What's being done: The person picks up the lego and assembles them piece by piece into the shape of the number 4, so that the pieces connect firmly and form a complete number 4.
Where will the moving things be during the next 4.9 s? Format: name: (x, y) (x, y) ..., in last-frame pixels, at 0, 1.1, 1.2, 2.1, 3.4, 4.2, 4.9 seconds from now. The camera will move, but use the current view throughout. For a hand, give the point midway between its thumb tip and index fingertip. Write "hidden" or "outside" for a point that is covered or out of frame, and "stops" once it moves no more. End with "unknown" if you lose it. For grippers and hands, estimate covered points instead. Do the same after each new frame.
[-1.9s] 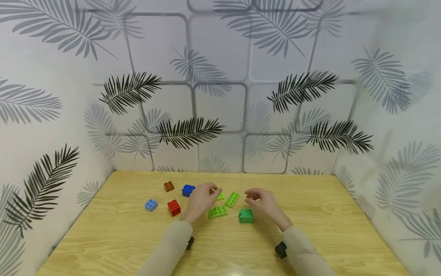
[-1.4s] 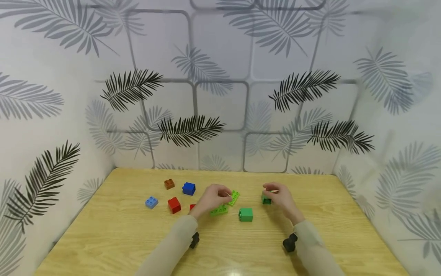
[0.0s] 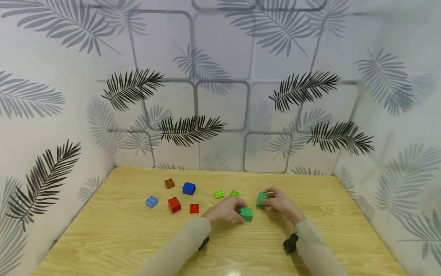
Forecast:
green square lego brick: (246, 214) (238, 196) (237, 195) (242, 200) stops
green square lego brick: (262, 199) (248, 207) (246, 207) (241, 213) stops
left hand: (246, 208) (239, 192) (239, 191) (243, 193) (244, 199) (232, 194) (233, 194)
right hand: (260, 191) (246, 200) (245, 200) (241, 202) (242, 200) (240, 195) (240, 196)

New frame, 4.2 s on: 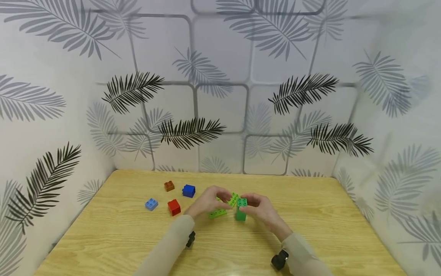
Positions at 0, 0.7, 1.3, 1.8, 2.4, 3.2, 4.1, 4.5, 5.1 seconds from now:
left hand: (232, 196) (233, 196) (232, 200) (229, 197) (228, 190) (236, 192) (241, 195) stops

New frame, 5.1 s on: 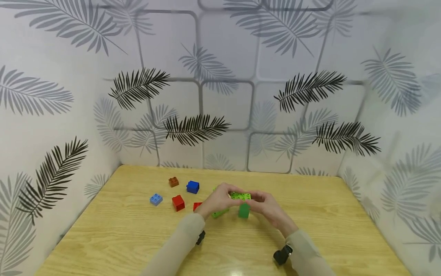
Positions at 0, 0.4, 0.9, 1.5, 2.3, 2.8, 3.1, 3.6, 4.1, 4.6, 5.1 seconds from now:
long lime green lego plate: (220, 212) (220, 212) (220, 212) (220, 210) (222, 193) (224, 191) (227, 192) (230, 192) stops
left hand: (246, 193) (244, 193) (229, 200) (223, 206) (226, 189) (230, 186) (232, 187) (237, 187) stops

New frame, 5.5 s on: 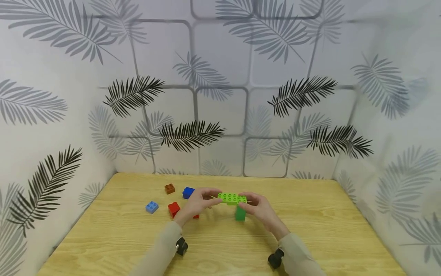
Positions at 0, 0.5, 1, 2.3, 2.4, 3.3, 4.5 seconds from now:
flat red square lego plate: (196, 216) (196, 216) (196, 216) (207, 201) (208, 200) (222, 203) (222, 203)
left hand: (223, 191) (209, 193) (207, 201) (213, 197) (215, 196) (228, 195) (223, 187)

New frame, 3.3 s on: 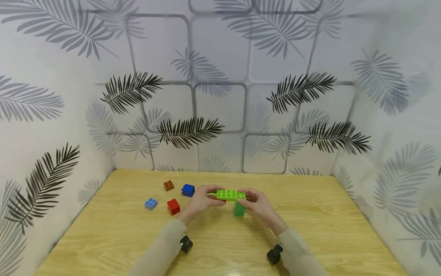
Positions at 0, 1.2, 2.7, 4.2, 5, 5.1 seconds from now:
small lime green square lego plate: (212, 195) hidden (213, 196) (210, 184) (226, 183) (227, 183)
left hand: (227, 191) (222, 184) (213, 193) (214, 180) (228, 179) (229, 180)

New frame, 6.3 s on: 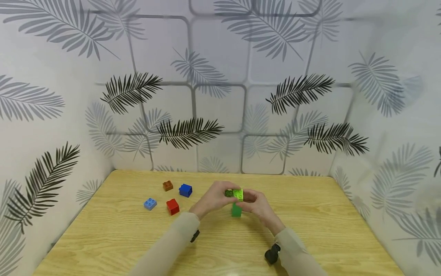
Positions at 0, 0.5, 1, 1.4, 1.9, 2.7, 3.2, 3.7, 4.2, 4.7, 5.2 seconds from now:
dark blue lego brick: (185, 190) (185, 190) (185, 190) (185, 190) (185, 190) (185, 190) (185, 190) (185, 190) (186, 192) (190, 187) (188, 181)
left hand: (240, 191) (240, 191) (239, 191) (239, 191) (235, 185) (205, 175) (194, 176) (192, 183) (193, 186) (195, 181) (195, 176)

